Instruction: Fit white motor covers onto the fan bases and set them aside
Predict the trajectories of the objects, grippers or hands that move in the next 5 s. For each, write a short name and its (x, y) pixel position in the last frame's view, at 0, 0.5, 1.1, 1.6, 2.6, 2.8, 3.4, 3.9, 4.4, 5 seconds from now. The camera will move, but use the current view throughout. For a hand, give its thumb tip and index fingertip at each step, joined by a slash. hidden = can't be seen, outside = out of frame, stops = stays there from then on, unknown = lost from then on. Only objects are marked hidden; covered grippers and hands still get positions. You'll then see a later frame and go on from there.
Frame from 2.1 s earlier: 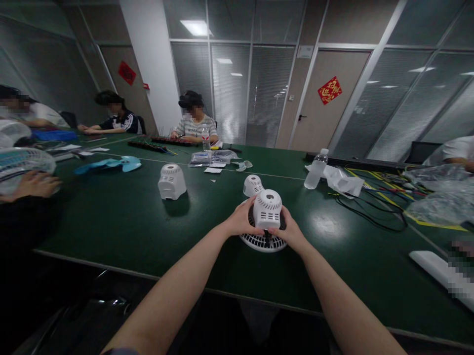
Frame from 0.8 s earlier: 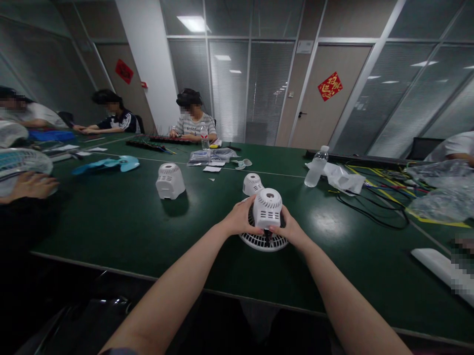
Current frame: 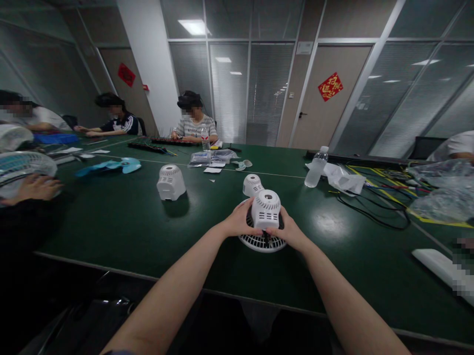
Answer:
left hand: (262, 234)/(258, 196) (261, 234)/(256, 196) (263, 233)/(258, 196) (259, 237)/(255, 197) (253, 219)/(251, 197) (243, 202)/(245, 196) (252, 218)/(247, 208) (273, 234)/(248, 209) (269, 232)/(247, 209) (265, 231)/(248, 218)

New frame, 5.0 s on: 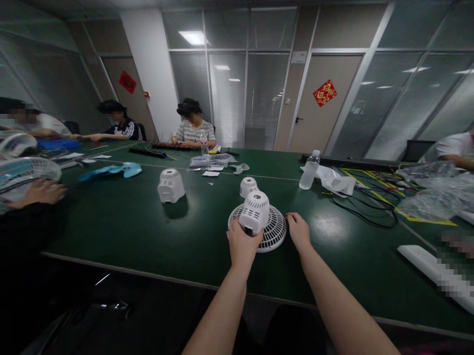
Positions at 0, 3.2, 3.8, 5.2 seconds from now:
white motor cover: (255, 211) (122, 204) (110, 187) (171, 176)
round white fan grille base with motor: (258, 228) (139, 220) stops
left hand: (259, 229)/(244, 217) (124, 210)/(103, 207) (121, 194)/(91, 195) (183, 178)/(153, 174)

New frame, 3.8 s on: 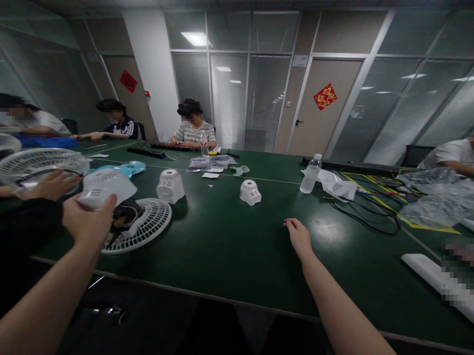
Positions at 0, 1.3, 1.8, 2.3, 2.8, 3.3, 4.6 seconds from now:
white motor cover: (106, 189) (170, 178) stops
round white fan grille base with motor: (133, 224) (133, 224) (133, 224) (136, 223) (143, 225) (204, 226) (255, 235)
left hand: (117, 196)/(85, 197) (182, 180)/(152, 176) (119, 205)/(100, 196) (141, 226)/(121, 218) (142, 228)/(118, 221) (200, 231)/(186, 215) (255, 249)/(245, 222)
right hand: (288, 221)/(284, 221) (287, 221)/(284, 221) (287, 221)/(283, 221) (287, 222)/(284, 222) (287, 222)/(283, 222) (285, 222)/(283, 222) (276, 223)/(275, 216)

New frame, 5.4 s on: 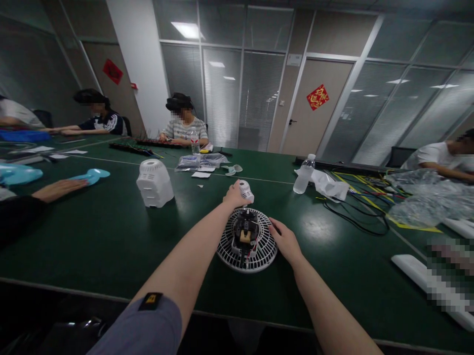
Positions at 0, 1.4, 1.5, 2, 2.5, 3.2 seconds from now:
white motor cover: (244, 192) (244, 221) (245, 219) (245, 211) stops
left hand: (252, 203)/(240, 181) (242, 243)/(234, 198) (242, 241)/(236, 198) (242, 238)/(232, 193) (244, 235)/(236, 195) (244, 232)/(236, 196)
right hand: (270, 225)/(268, 217) (252, 260)/(256, 220) (250, 256)/(256, 218) (253, 237)/(259, 212) (255, 234)/(258, 211) (254, 231)/(259, 208)

